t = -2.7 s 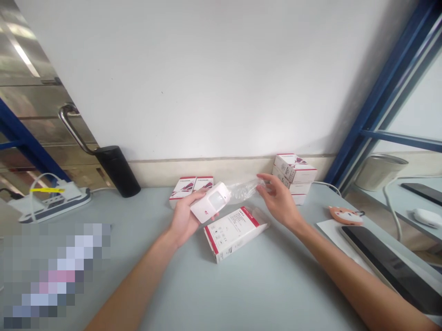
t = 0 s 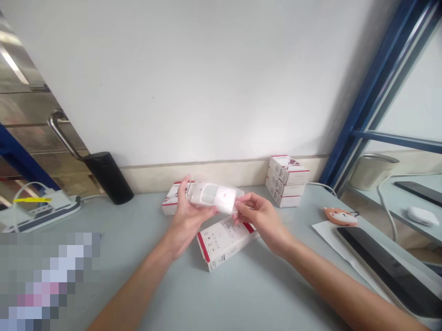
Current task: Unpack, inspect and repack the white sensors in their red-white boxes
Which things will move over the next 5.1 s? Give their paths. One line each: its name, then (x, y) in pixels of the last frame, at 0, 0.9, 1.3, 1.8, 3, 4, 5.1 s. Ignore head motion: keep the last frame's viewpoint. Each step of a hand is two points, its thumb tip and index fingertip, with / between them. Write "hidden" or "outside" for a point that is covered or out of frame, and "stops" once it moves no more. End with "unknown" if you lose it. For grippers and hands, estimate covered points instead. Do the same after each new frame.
white motion sensor: (214, 197) (221, 215) (222, 205) (233, 206) (250, 182) hidden hidden
clear plastic bag: (211, 196) (219, 219) (219, 209) (236, 209) (254, 179) hidden hidden
red-white sensor box: (224, 242) (224, 242) (224, 242) (224, 242) (224, 207) (224, 216) (215, 208)
left hand: (216, 203)/(201, 177) (210, 199)/(226, 197) (208, 218)/(220, 187) (234, 214)/(222, 197) (225, 218)/(220, 189) (235, 223)/(216, 205) (207, 196)/(202, 188)
right hand: (233, 201)/(239, 206) (245, 196)/(244, 202) (251, 191)/(245, 193) (220, 229)/(222, 200) (245, 190)/(245, 192) (236, 209)/(232, 204) (228, 226)/(229, 195)

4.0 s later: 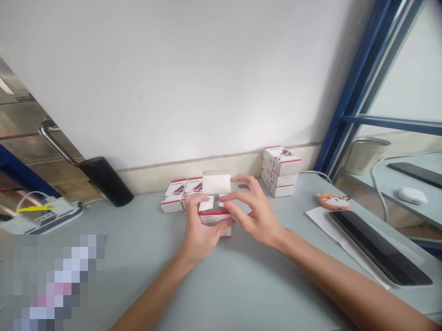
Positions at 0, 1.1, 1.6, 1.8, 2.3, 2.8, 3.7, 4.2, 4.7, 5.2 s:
red-white sensor box: (215, 211) (210, 204) (196, 199) (178, 187) (170, 186) stops
red-white sensor box: (281, 160) (281, 160) (281, 160) (281, 160) (281, 160) (264, 154) (217, 201) (214, 205) (211, 211) (216, 204)
left hand: (228, 217)/(208, 202) (201, 193)/(196, 185) (161, 195)/(164, 191) (151, 197)/(158, 192) (164, 191)/(163, 187) (194, 192)/(190, 183) (220, 211)/(209, 187) (214, 216)/(218, 193) (207, 216)/(222, 191) (209, 214)/(215, 187)
right hand: (227, 203)/(223, 199) (222, 219)/(222, 190) (189, 211)/(187, 196) (168, 209)/(161, 204) (215, 181)/(207, 169) (264, 168)/(277, 149) (231, 204)/(224, 183) (247, 197)/(225, 195) (224, 205)/(227, 208) (244, 180)/(243, 183)

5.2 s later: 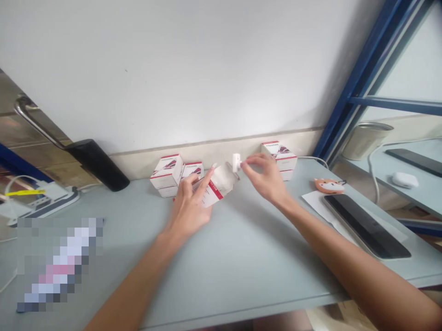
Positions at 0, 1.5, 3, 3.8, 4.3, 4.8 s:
red-white sensor box: (213, 188) (206, 190) (207, 190) (224, 179) (232, 158) (219, 174)
white motion sensor: hidden hidden hidden hidden (280, 146) (253, 166)
clear plastic bag: hidden hidden hidden hidden (288, 143) (259, 162)
white mounting bracket: (236, 163) (244, 189) stops
small white mount joint: hidden (221, 185) hidden hidden (257, 188) (257, 188)
left hand: (206, 198)/(212, 171) (212, 195)/(210, 176) (201, 196)/(222, 180) (223, 189)/(214, 157) (226, 169)/(231, 147) (238, 179)/(239, 169)
right hand: (242, 164)/(241, 167) (223, 190)/(228, 192) (230, 190)/(225, 194) (252, 160)/(246, 161) (309, 128)/(296, 127) (284, 143)/(271, 150)

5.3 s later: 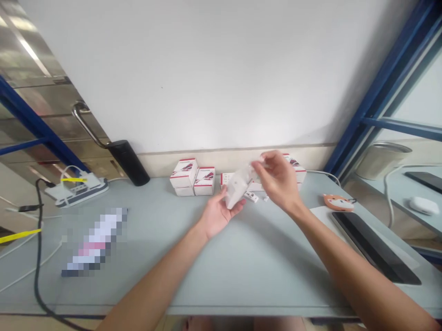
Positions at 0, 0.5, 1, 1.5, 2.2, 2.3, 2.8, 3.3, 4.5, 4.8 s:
white motion sensor: (236, 188) (230, 189) (230, 192) (238, 197) (238, 199) (238, 198) (234, 208) (232, 207) (200, 181) (203, 182)
clear plastic bag: (244, 177) (241, 173) (239, 170) (237, 167) (237, 167) (237, 167) hidden hidden (235, 168) (244, 153)
left hand: (228, 185)/(235, 185) (224, 185)/(229, 181) (224, 188)/(229, 183) (236, 192)/(242, 190) (232, 193)/(246, 191) (231, 192)/(246, 192) (230, 199)/(247, 206) (224, 201)/(242, 197) (193, 180)/(204, 172) (195, 180)/(207, 174)
right hand: (255, 162)/(261, 162) (246, 163)/(250, 163) (258, 159)/(250, 157) (249, 178)/(246, 183) (249, 177)/(249, 192) (255, 171)/(255, 186) (314, 141)/(310, 154) (307, 147)/(304, 156) (244, 163)/(246, 164) (265, 151)/(267, 154)

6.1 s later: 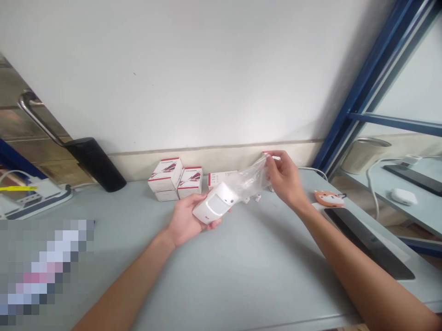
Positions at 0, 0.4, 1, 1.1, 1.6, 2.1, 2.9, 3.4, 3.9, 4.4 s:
white motion sensor: (215, 203) (217, 206) (210, 199) (210, 197) (213, 197) (219, 191) (219, 199) (209, 190) (214, 191) (219, 188)
clear plastic bag: (247, 181) (244, 187) (230, 175) (226, 175) (222, 175) (220, 184) (217, 196) (206, 188) (213, 190) (219, 188)
left hand: (206, 195)/(221, 195) (210, 197)/(226, 193) (207, 191)/(215, 182) (203, 187)/(213, 184) (211, 191)/(217, 186) (220, 202)/(219, 186) (226, 209)/(224, 198) (204, 183)/(211, 180) (213, 194)/(204, 172) (220, 196)/(213, 183)
right hand: (267, 157)/(264, 158) (261, 160)/(259, 163) (230, 196)/(219, 190) (225, 203)/(213, 199) (224, 189)/(223, 195) (225, 204)/(226, 201) (223, 219)/(224, 204) (224, 194)/(227, 187) (235, 187)/(233, 188) (241, 181)/(242, 187)

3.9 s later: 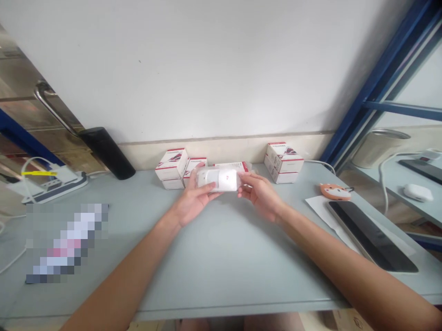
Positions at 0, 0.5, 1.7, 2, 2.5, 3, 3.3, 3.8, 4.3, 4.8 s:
red-white sensor box: (233, 167) (233, 167) (233, 167) (233, 167) (233, 167) (239, 161) (226, 174) (212, 185) (205, 185) (214, 179)
white motion sensor: (218, 180) (223, 177) (213, 176) (210, 185) (222, 186) (274, 143) (255, 158) (242, 166) (228, 166) (223, 172)
clear plastic bag: (216, 179) (223, 177) (213, 176) (210, 185) (222, 186) (274, 143) (255, 158) (242, 166) (228, 166) hidden
left hand: (216, 183)/(208, 162) (223, 185)/(217, 173) (196, 164)/(210, 164) (199, 163)/(217, 176) (220, 160)/(221, 166) (240, 172)/(237, 153) (226, 187)/(222, 163) (216, 199)/(213, 177) (208, 189)/(203, 175) (220, 191)/(208, 175)
right hand: (238, 176)/(236, 178) (244, 170)/(245, 177) (236, 179)/(237, 188) (224, 196)/(226, 198) (217, 209)/(220, 166) (262, 154)/(286, 133) (248, 174)/(264, 147) (239, 184)/(250, 166) (237, 185)/(231, 171) (229, 191)/(220, 170)

